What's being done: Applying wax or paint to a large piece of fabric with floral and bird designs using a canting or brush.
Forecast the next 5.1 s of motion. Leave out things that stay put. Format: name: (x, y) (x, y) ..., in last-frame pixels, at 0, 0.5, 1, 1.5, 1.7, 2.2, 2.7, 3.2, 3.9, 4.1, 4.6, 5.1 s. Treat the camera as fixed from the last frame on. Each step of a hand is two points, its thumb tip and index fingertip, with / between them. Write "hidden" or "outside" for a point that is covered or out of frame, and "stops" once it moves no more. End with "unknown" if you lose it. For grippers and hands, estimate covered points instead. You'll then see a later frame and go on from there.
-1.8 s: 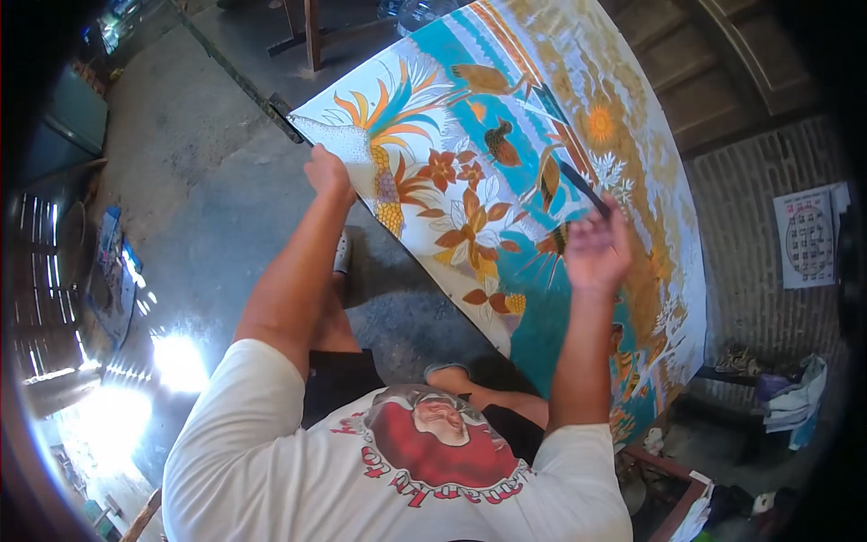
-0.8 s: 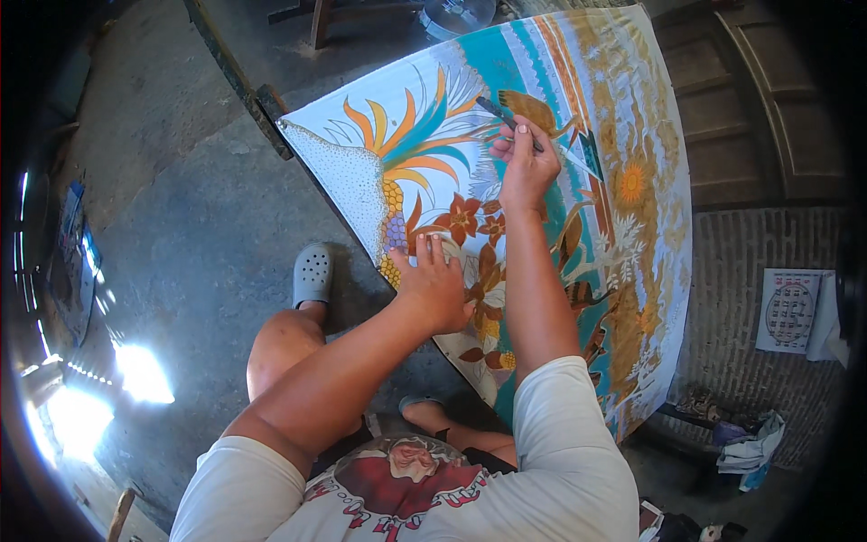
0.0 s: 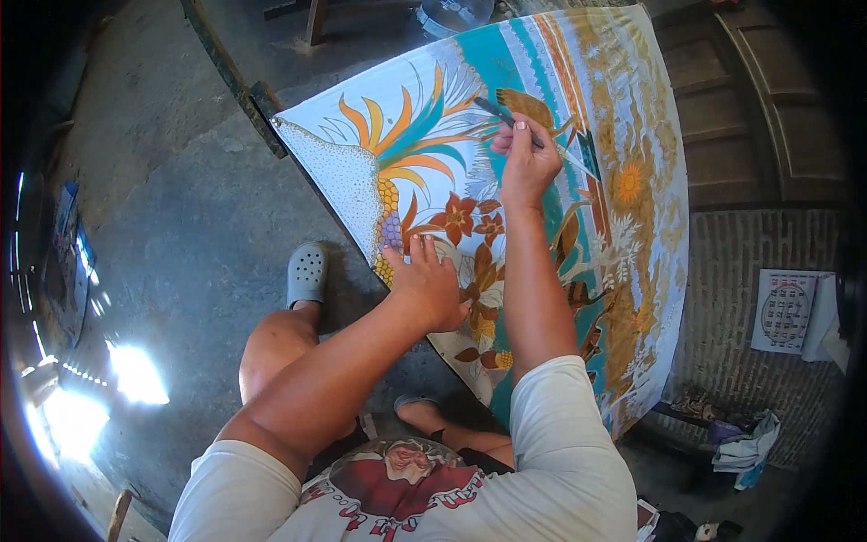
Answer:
dark-handled brush: (509, 122) (510, 118) (509, 115) (502, 123) (494, 125) (488, 133) (493, 130) (478, 137) (474, 140) (477, 134) (454, 165) (603, 350)
right hand: (520, 123)/(513, 115) (520, 118)/(514, 111) (520, 115)/(514, 107) (512, 124)/(506, 117) (506, 128)/(499, 122) (497, 135)/(489, 128) (501, 132)/(497, 125) (486, 138)/(481, 132) (482, 142)/(475, 134) (486, 140)/(481, 131) (479, 168)/(465, 160) (620, 377)/(616, 363)

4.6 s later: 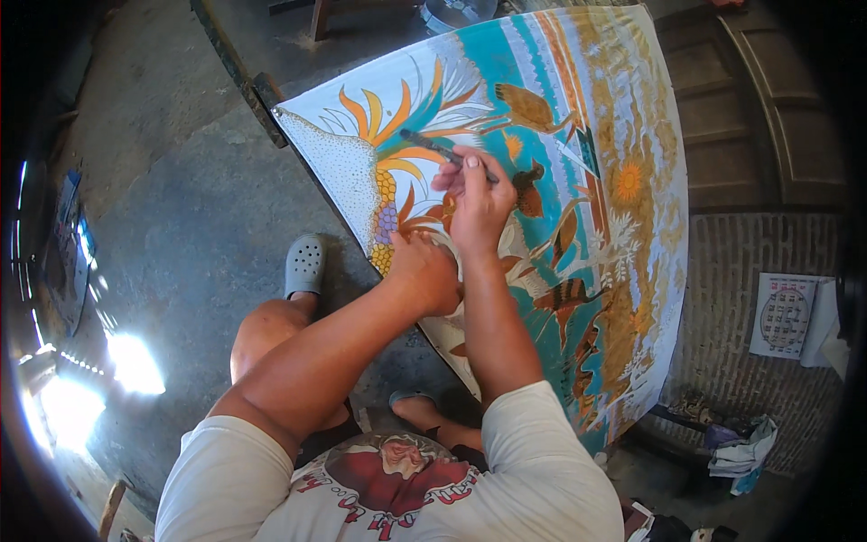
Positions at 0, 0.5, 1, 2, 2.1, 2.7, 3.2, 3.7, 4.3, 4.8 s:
dark-handled brush: (450, 156) (599, 347) (511, 541) outside outside (668, 390) (517, 115) (481, 88) (478, 76) (477, 70)
left hand: (452, 297)/(436, 261) (454, 273)/(432, 272) (361, 291)/(355, 281) (339, 321)/(323, 296) (350, 326)/(333, 301) (441, 339)/(398, 339) (471, 273)/(463, 220) (454, 298)/(436, 245) unknown
right hand: (475, 160)/(462, 151) (616, 375)/(612, 360) outside outside outside (675, 411)/(673, 400) (553, 133)/(542, 120) (497, 85)/(488, 81) (490, 78)/(484, 74) (488, 72)/(482, 66)

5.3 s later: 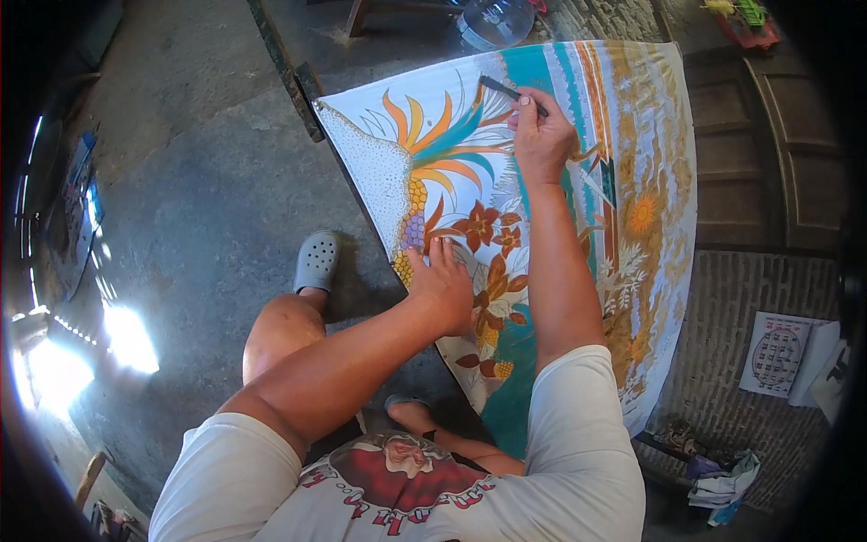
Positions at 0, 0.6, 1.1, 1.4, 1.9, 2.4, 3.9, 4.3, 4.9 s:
dark-handled brush: (515, 96) (509, 127) (511, 129) (516, 123) (517, 130) (507, 135) (480, 222) (599, 409) outside
left hand: (469, 311)/(453, 262) (469, 311)/(453, 263) (470, 311)/(452, 261) (468, 311)/(453, 263) (468, 311)/(451, 265) (468, 311)/(452, 265) (460, 305)/(451, 271) (489, 304)/(459, 306) (346, 284)/(344, 268)
right hand: (525, 98)/(519, 92) (521, 127)/(514, 123) (527, 128)/(520, 124) (528, 126)/(522, 120) (530, 133)/(524, 128) (518, 138)/(513, 133) (507, 232)/(494, 223) (609, 432)/(606, 421) outside

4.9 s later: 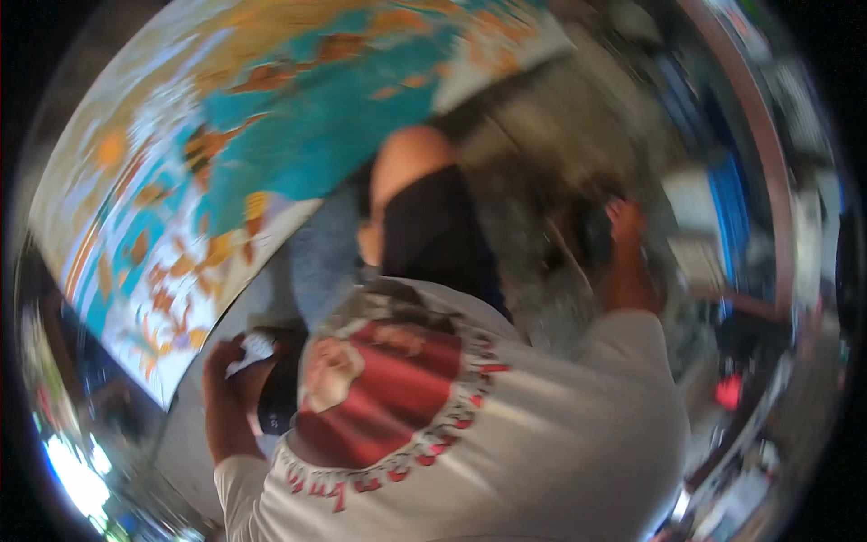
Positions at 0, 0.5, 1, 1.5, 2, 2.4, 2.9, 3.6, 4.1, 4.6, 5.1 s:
dark-handled brush: (612, 195) (599, 252) (637, 201) outside (123, 291) (120, 295) (123, 296) (117, 299) (125, 303) (136, 312) (122, 303)
left hand: (243, 340)/(241, 336) (242, 339)/(260, 340) (254, 345)/(242, 355) (253, 296)/(265, 315) (242, 289)/(252, 300) (239, 293)/(246, 311) (240, 287)/(247, 302) (241, 289)/(249, 288) (238, 290)/(241, 265) (238, 289)/(244, 269) (246, 286)/(246, 255)
right hand: (623, 204)/(615, 200) (596, 252)/(596, 251) (646, 219)/(641, 217) outside (118, 273)/(119, 275) (116, 287)/(117, 288) (120, 289)/(121, 292) (115, 294)/(116, 296) (122, 298)/(124, 299) (134, 308)/(135, 307) (120, 299)/(121, 299)

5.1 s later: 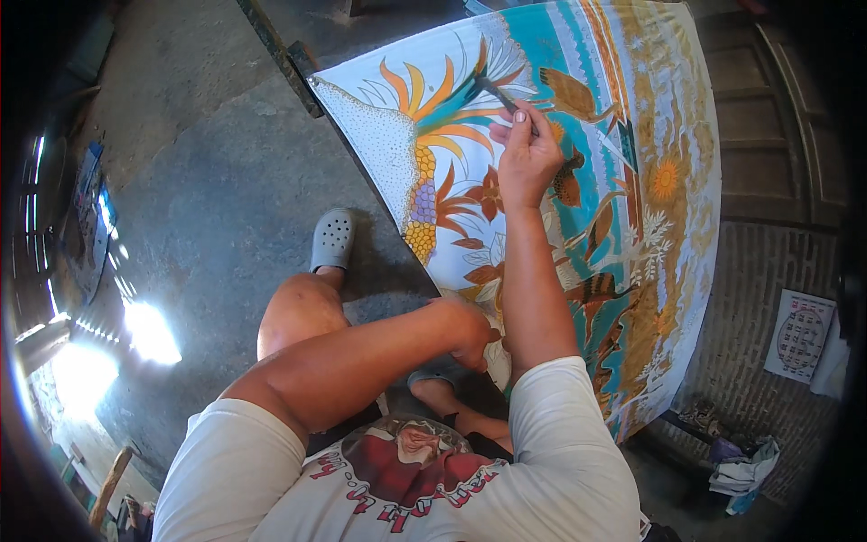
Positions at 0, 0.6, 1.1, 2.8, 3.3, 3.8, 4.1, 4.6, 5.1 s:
dark-handled brush: (509, 106) (475, 122) (456, 171) hidden outside (592, 279) (501, 161) (467, 141) (478, 133)
left hand: (477, 371)/(490, 340) (475, 372)/(490, 338) (481, 373)/(460, 350) (393, 321)/(365, 292) (410, 339)/(388, 309) (433, 339)/(392, 320) (450, 345)/(419, 317) (461, 367)/(430, 344) (463, 369)/(437, 341)
right hand: (521, 113)/(513, 105) (495, 126)/(488, 120) (500, 178)/(479, 171) (400, 515)/(399, 517) outside/(562, 539) (623, 317)/(618, 297) (530, 175)/(518, 161) (484, 145)/(474, 137) (494, 138)/(484, 131)

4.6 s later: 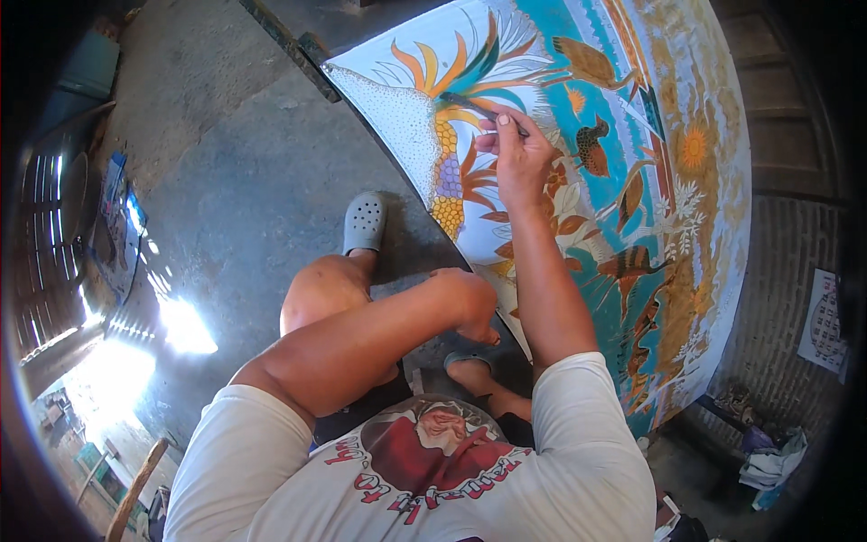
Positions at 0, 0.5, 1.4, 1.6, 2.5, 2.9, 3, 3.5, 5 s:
dark-handled brush: (486, 114) (497, 106) (482, 117) (478, 121) (480, 121) (507, 99) (515, 95) (490, 112) outside
left hand: (493, 344)/(462, 321) (495, 346)/(470, 318) (495, 347)/(469, 322) (497, 347)/(470, 323) (499, 347)/(476, 322) (501, 348)/(477, 321) (501, 348)/(476, 322) (501, 345)/(477, 318) (432, 288)/(406, 275)
right hand: (504, 117)/(494, 110) (514, 109)/(504, 103) (496, 120)/(489, 112) (491, 124)/(484, 116) (493, 126)/(487, 118) (520, 102)/(513, 97) (525, 98)/(518, 92) (503, 113)/(496, 108) outside

